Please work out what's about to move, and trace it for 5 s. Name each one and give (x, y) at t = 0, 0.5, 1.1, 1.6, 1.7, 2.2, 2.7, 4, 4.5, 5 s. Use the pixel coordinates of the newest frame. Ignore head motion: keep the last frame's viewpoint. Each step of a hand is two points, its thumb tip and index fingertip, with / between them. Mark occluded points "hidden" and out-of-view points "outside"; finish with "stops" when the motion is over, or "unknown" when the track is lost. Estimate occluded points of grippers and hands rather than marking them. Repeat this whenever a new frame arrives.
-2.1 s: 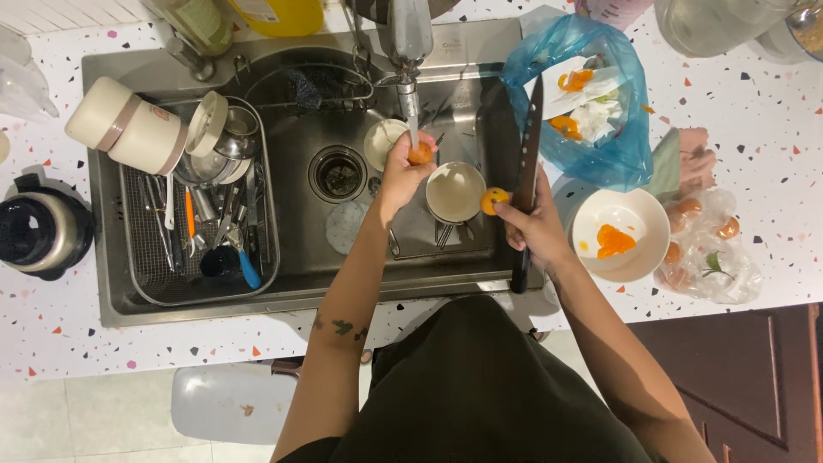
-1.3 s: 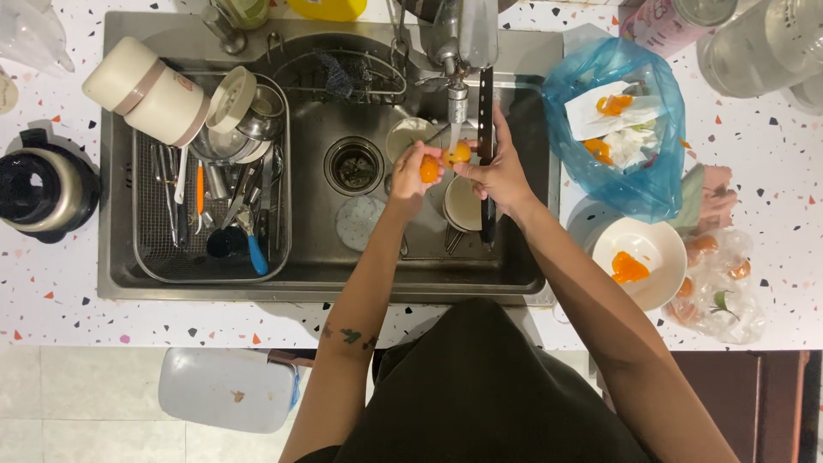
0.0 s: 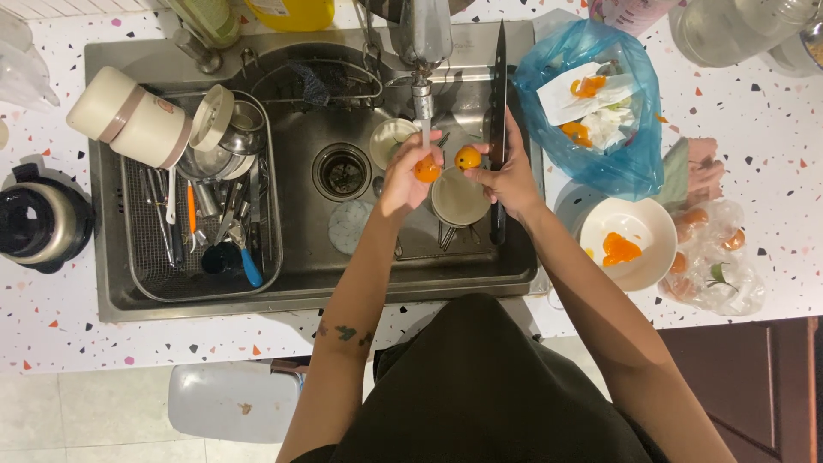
small orange fruit: (427, 170) (395, 131) (391, 126) (565, 207) (589, 205) (592, 195) stops
small orange fruit with dark spots: (468, 157) (476, 173) (613, 232) (730, 305) (740, 319) (748, 295) (589, 246) (570, 235) (556, 243) (569, 235)
black-handled chef's knife with holes in the blade: (498, 132) (506, 145) (658, 220) (781, 309) (796, 321) (786, 288) (639, 210) (562, 245) (568, 228) (572, 248)
left hand: (427, 145)/(438, 129) (398, 93)/(404, 87) (400, 112)/(398, 94) (572, 222)/(583, 200) (588, 215)/(608, 199) (622, 232)/(626, 220) (605, 264)/(593, 225) (577, 257)/(562, 225) (576, 254)/(558, 228) (578, 256)/(563, 219)
right hand: (462, 170)/(504, 107) (473, 185)/(517, 123) (605, 241)/(680, 200) (727, 313)/(809, 304) (740, 329)/outside (773, 314)/(795, 291) (645, 246)/(649, 196) (586, 280)/(582, 243) (590, 266)/(583, 237) (595, 281)/(596, 230)

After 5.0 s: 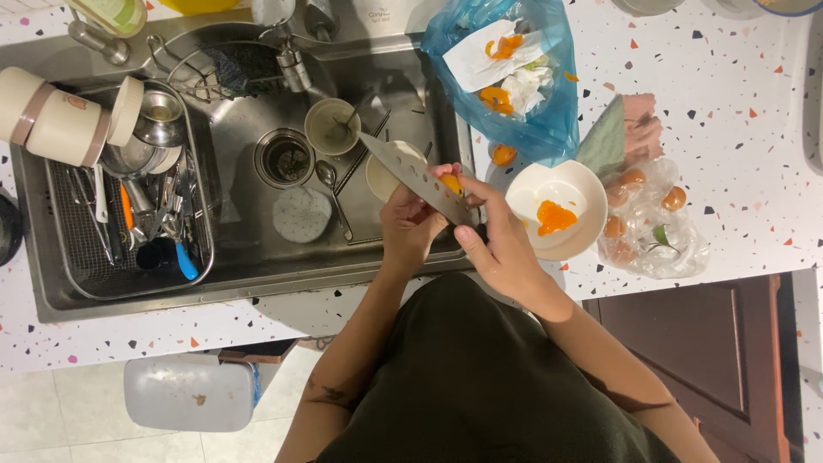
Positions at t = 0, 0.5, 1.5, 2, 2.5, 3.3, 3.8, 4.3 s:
small orange fruit with dark spots: (447, 186) (443, 192) (321, 200) hidden hidden (339, 224) (323, 219) (314, 217)
black-handled chef's knife with holes in the blade: (438, 195) (417, 208) (521, 195) hidden hidden hidden (507, 287) (507, 287)
long serrated bread knife: hidden hidden hidden (195, 186) (180, 217) (355, 227) (269, 219) (261, 209)
left hand: (458, 207)/(440, 171) (454, 211)/(440, 181) (337, 209)/(323, 178) (224, 216)/(202, 219) (199, 244)/(199, 249) (323, 216)/(344, 193) (285, 195)/(328, 201) (285, 201)/(317, 201)
right hand: (460, 227)/(464, 176) (453, 246)/(465, 219) (538, 216)/(545, 193) unknown

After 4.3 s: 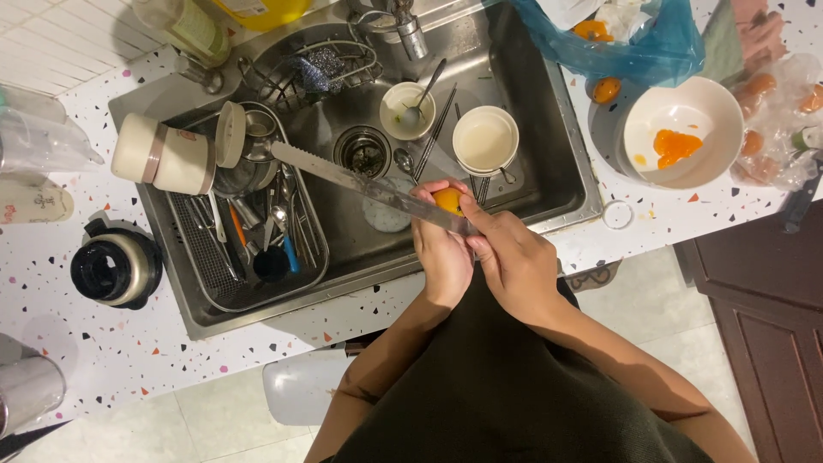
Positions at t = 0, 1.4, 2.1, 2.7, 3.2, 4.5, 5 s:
small orange fruit with dark spots: (446, 202) (459, 207) (505, 175) (564, 132) (568, 131) (555, 132) (552, 137)
long serrated bread knife: (405, 203) (433, 138) (665, 5) (525, 128) (532, 126) (521, 134) (526, 132)
left hand: (418, 193)/(445, 187) (434, 186)/(454, 191) (491, 166)/(509, 146) (567, 155)/(546, 116) (577, 154)/(556, 118) (538, 147)/(536, 116) (540, 153)/(534, 119)
right hand: (475, 235)/(461, 199) (501, 199)/(490, 207) outside/(664, 27) (623, 149)/(601, 114) (622, 152)/(600, 114) (605, 156)/(588, 130) (607, 153)/(587, 130)

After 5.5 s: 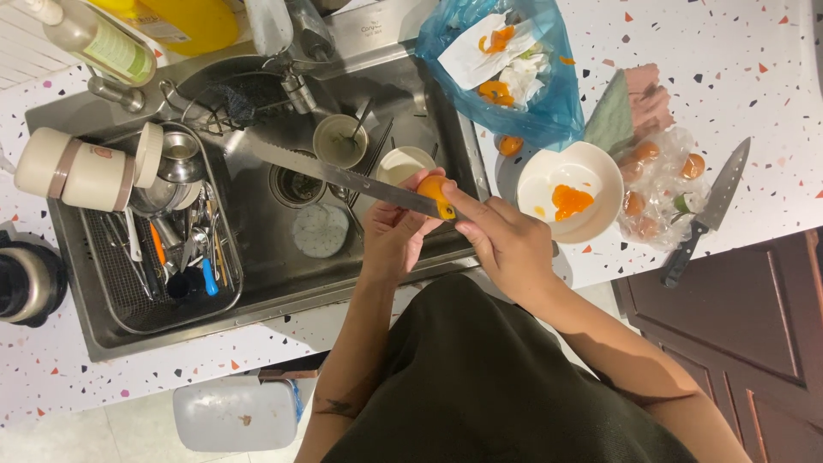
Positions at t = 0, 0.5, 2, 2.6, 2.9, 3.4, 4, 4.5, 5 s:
small orange fruit with dark spots: (435, 193) (436, 198) (443, 218) (452, 200) (440, 196) (443, 199) (447, 206) (443, 209) (452, 202)
long serrated bread knife: (390, 193) (391, 189) (395, 197) (396, 198) (402, 208) (402, 201) (393, 188) (400, 202) (405, 193)
long curly strip of orange peel: (446, 211) (449, 212) (468, 216) (475, 228) (466, 233) (477, 230) (481, 230) (485, 232) (486, 237)
left hand: (423, 205)/(422, 170) (427, 208)/(427, 171) (438, 232)/(443, 195) (446, 218)/(452, 182) (437, 205)/(439, 169) (436, 208)/(438, 172) (444, 220)/(447, 182) (438, 226)/(440, 181) (449, 225)/(451, 175)
right hand: (460, 221)/(442, 189) (465, 220)/(444, 194) (471, 219)/(454, 205) (478, 220)/(464, 207) (482, 221)/(454, 193) (481, 220)/(456, 186) (470, 222)/(459, 203) (472, 222)/(453, 195) (485, 213)/(466, 200)

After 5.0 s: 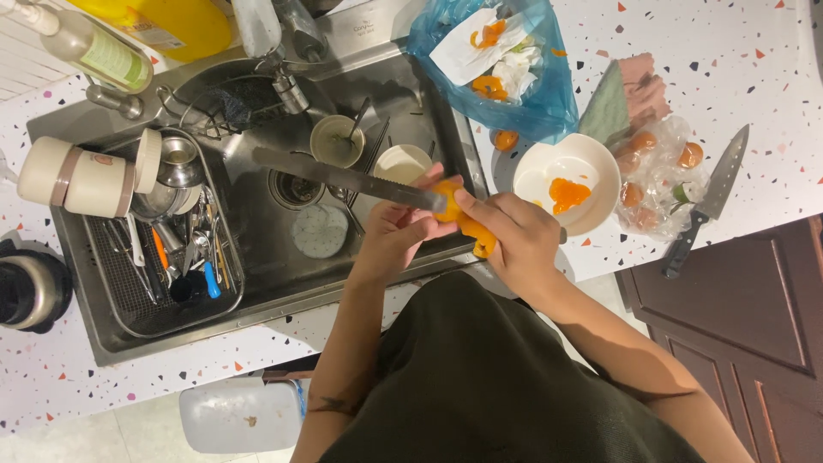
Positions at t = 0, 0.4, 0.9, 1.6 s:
long serrated bread knife: (399, 193) (399, 197) (401, 140) (529, 31)
long curly strip of orange peel: (480, 234) (475, 231) (497, 196) (493, 48)
left hand: (444, 224)/(445, 174) (436, 216)/(434, 178) (438, 211)/(434, 180) (435, 206)/(433, 166)
right hand: (479, 211)/(459, 198) (475, 224)/(455, 188) (469, 193)/(455, 184) (543, 37)/(497, 69)

